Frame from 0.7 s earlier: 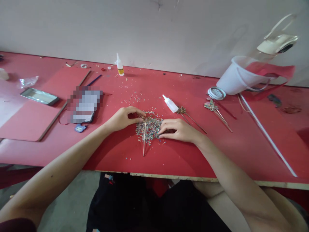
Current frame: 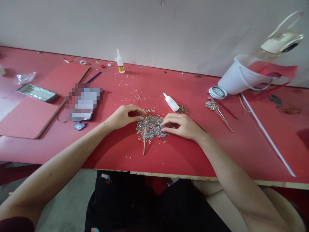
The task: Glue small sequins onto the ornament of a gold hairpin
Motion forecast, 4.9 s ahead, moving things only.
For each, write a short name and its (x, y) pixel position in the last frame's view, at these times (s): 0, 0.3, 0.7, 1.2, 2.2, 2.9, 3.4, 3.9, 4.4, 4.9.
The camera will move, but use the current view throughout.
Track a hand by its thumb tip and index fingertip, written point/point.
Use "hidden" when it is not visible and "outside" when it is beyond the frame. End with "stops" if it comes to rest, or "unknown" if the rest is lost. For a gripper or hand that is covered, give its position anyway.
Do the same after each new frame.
right hand: (163, 130)/(162, 129) (163, 133)/(162, 133) (165, 131)/(165, 131) (169, 132)/(168, 132) (170, 135)/(170, 135) (166, 139)/(166, 140) (161, 139)/(160, 139) (155, 139)/(153, 139) (158, 132)/(157, 131) (155, 138)/(154, 138)

